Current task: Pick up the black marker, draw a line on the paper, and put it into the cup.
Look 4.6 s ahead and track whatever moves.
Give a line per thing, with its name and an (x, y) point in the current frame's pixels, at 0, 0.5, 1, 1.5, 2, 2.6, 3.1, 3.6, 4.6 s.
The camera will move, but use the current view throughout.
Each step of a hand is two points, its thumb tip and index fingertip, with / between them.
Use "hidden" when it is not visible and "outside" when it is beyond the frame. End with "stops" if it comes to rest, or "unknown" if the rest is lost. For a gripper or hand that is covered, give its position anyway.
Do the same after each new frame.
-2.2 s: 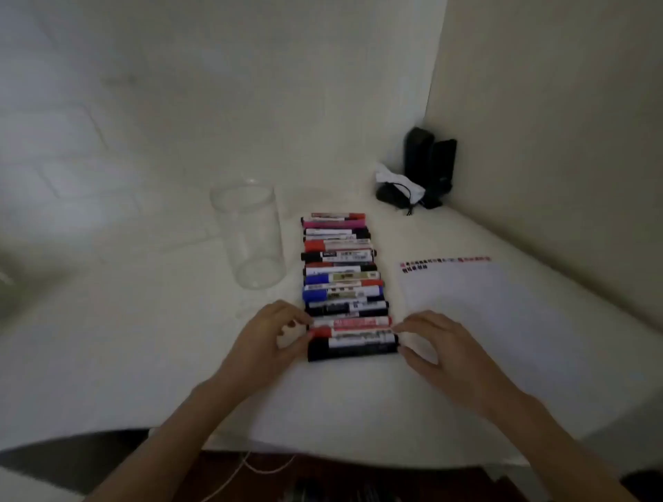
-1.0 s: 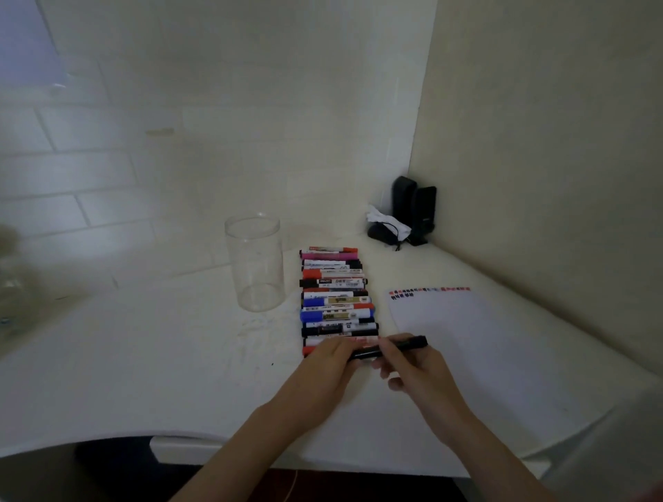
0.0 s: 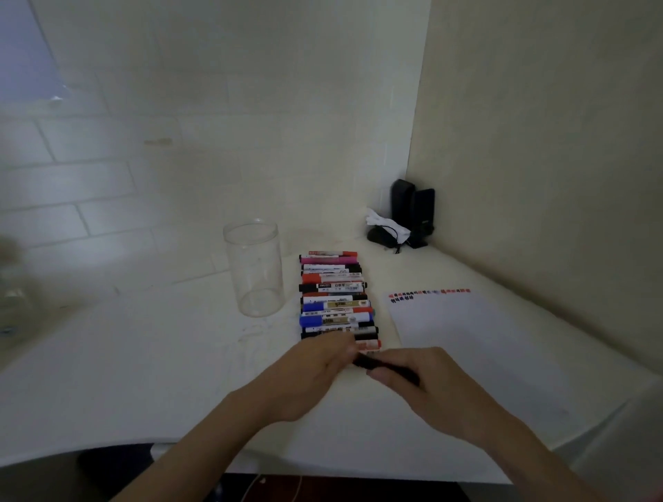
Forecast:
black marker: (381, 367) (421, 360) (448, 291) (474, 326) (425, 302) (420, 304) (420, 305) (420, 305) (435, 297)
left hand: (350, 341)/(356, 356) (360, 351)/(356, 341) (394, 318)/(400, 310) (407, 345)/(414, 338) (390, 349)/(398, 332) (395, 347)/(397, 340) (398, 346)/(400, 342) stops
right hand: (372, 367)/(355, 360) (413, 342)/(401, 338) (433, 311)/(428, 304) (450, 327)/(442, 334) (403, 309)/(405, 307) (399, 315)/(402, 315) (399, 315)/(402, 313) (399, 316)/(402, 314) (414, 302)/(411, 300)

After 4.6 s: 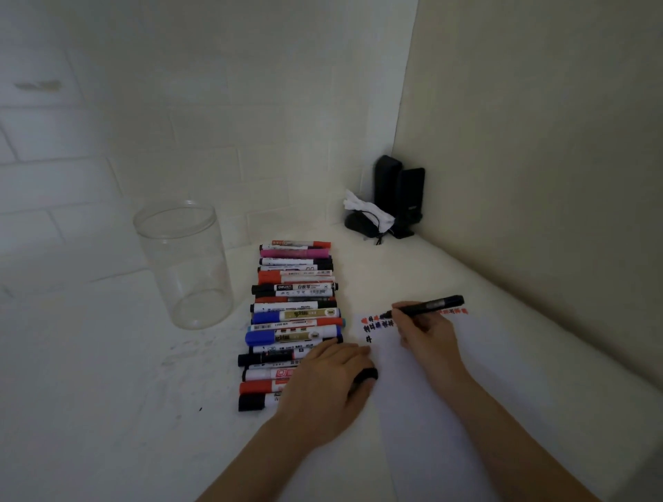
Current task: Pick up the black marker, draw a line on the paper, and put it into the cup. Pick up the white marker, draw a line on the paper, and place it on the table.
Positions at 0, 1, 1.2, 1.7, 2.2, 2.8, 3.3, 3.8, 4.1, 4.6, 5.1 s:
black marker: (423, 306) (376, 352) (363, 356) (311, 365) (138, 246) (185, 277) (178, 349) stops
white marker with black cap: (269, 400) (269, 400) (269, 400) (269, 400) (269, 400) (269, 400) (284, 412) (289, 433) (345, 474) (406, 403) (367, 367)
clear plastic cup: (186, 266) (186, 266) (186, 266) (186, 266) (186, 266) (186, 266) (195, 312) (167, 348) (169, 332) stops
left hand: (377, 376)/(380, 366) (320, 374)/(326, 355) (304, 387)/(306, 366) (242, 380)/(247, 351) (105, 214)/(73, 204) (197, 225)/(163, 199) (189, 304)/(143, 224) (226, 363)/(227, 287) (299, 446)/(302, 411) (355, 390)/(356, 402) (354, 351)/(362, 345)
right hand: (396, 312)/(392, 309) (358, 357)/(348, 360) (333, 356)/(328, 367) (327, 360)/(312, 370) (210, 312)/(213, 308) (278, 378)/(278, 375) (299, 408)/(300, 375) (310, 408)/(303, 398) (358, 421)/(358, 421) (374, 384)/(377, 406) (368, 362)/(360, 374)

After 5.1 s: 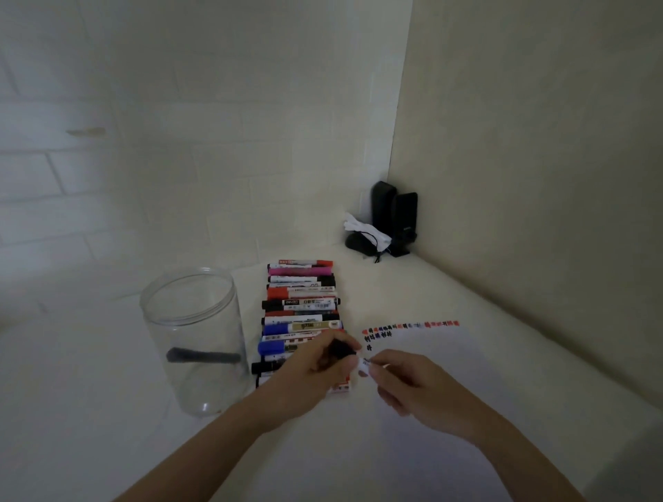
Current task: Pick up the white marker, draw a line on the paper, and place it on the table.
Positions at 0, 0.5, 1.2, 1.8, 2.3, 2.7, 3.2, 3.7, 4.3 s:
white marker with black cap: (366, 365) (364, 380) (431, 339) (409, 320) (404, 319) (406, 319) (406, 320) (409, 318) (418, 365)
left hand: (355, 355)/(362, 349) (351, 379)/(358, 371) (370, 363)/(356, 335) (390, 379)/(385, 368) (394, 388)/(388, 361) (395, 388)/(388, 362) (394, 388)/(388, 362) (393, 389)/(387, 364) (349, 382)/(348, 359)
right hand: (367, 363)/(361, 375) (361, 376)/(370, 393) (403, 333)/(395, 340) (385, 330)/(389, 338) (384, 332)/(389, 340) (384, 331)/(388, 338) (382, 333)/(385, 338) (387, 332)/(390, 340) (389, 356)/(382, 364)

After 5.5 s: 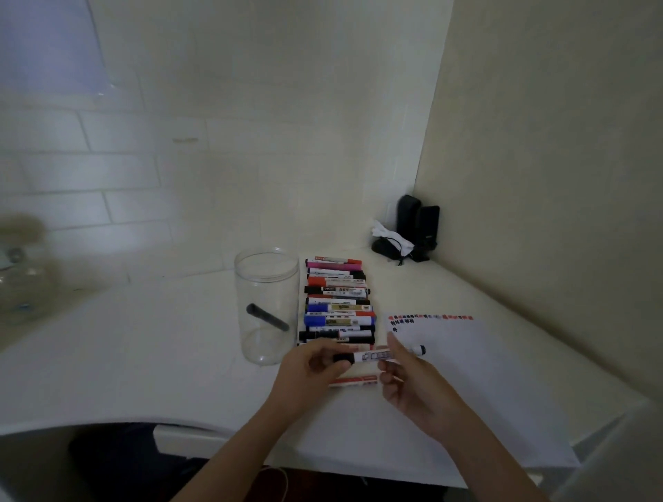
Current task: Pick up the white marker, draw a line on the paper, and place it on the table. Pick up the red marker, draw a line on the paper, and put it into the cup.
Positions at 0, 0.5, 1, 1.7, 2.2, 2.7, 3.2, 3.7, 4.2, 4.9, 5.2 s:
white marker with black cap: (378, 354) (434, 309) (425, 302) stops
red-capped marker: (346, 382) (367, 365) (404, 358) (389, 366) (415, 356) (388, 361) (391, 370) (408, 356) (437, 333) (429, 328) (429, 329)
sheet of white paper: (464, 385) (464, 385) (464, 385) (449, 424) (456, 410) stops
left hand: (347, 362)/(351, 347) (362, 360)/(372, 353) (411, 354)/(413, 345) (375, 362)/(382, 356) (403, 358)/(404, 364) (375, 337)/(380, 344) (391, 366)/(387, 366) (378, 356)/(379, 356) (403, 390)/(398, 364) (403, 373)/(401, 365) (402, 374)/(400, 365)
right hand: (379, 341)/(373, 354) (446, 317)/(451, 315) (442, 314)/(432, 301) (458, 407)/(442, 372) (418, 345)/(412, 359) (392, 364)/(388, 372) (389, 361)/(393, 374) (402, 354)/(408, 351) (423, 326)/(416, 330) (408, 333)/(409, 338) (408, 334)/(408, 339)

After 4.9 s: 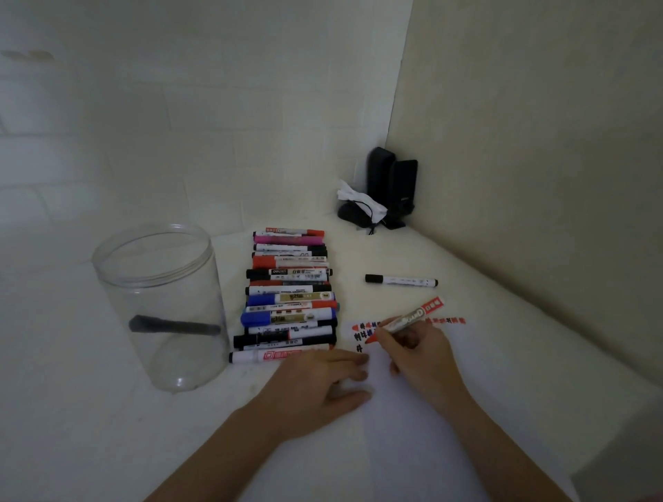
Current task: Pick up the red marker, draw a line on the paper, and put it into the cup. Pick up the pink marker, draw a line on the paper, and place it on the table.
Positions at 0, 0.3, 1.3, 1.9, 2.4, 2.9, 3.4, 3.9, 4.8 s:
red-capped marker: (406, 320) (406, 321) (405, 323) (409, 320) (425, 341) (397, 363) (361, 364) (325, 355) (184, 277)
left hand: (372, 392)/(370, 373) (371, 391)/(369, 374) (369, 393)/(373, 377) (369, 392)/(374, 376) (326, 376)/(337, 336) (324, 398)/(325, 377) (327, 389)/(326, 370) (277, 361)/(278, 334) (157, 236)/(136, 224)
right hand: (379, 329)/(381, 336) (379, 330)/(379, 338) (381, 331)/(381, 342) (385, 329)/(385, 342) (390, 348)/(387, 346) (362, 365)/(355, 371) (332, 371)/(328, 388) (348, 365)/(336, 360) (309, 354)/(301, 341)

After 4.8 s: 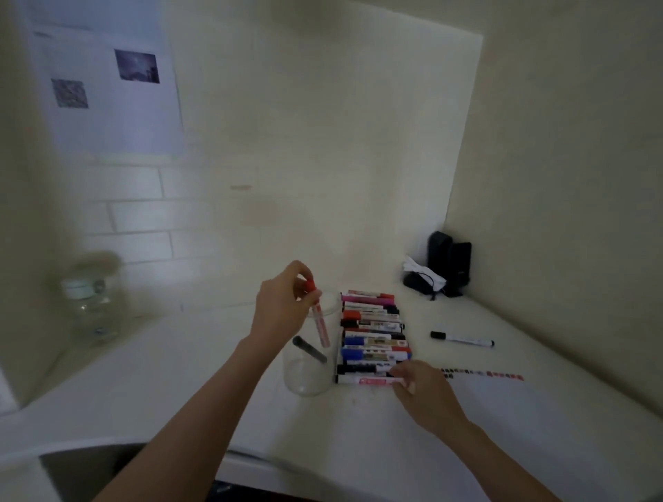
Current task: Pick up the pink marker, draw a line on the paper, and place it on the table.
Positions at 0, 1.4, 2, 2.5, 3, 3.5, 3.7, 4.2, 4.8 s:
red-capped marker: (319, 316) (315, 351) stops
white marker with pink label: (372, 380) (456, 365) (451, 379) (454, 375) (492, 360) (478, 356) (475, 358) stops
left hand: (320, 289)/(313, 282) (447, 387)/(432, 407) (435, 382)/(435, 377) (443, 379)/(439, 380) (451, 399)/(445, 388) (455, 413)/(456, 402) stops
right hand: (395, 378)/(388, 370) (448, 364)/(436, 381) (445, 375)/(448, 383) (453, 375)/(452, 374) (474, 358)/(467, 360) (455, 368)/(455, 365) (451, 372)/(452, 367) stops

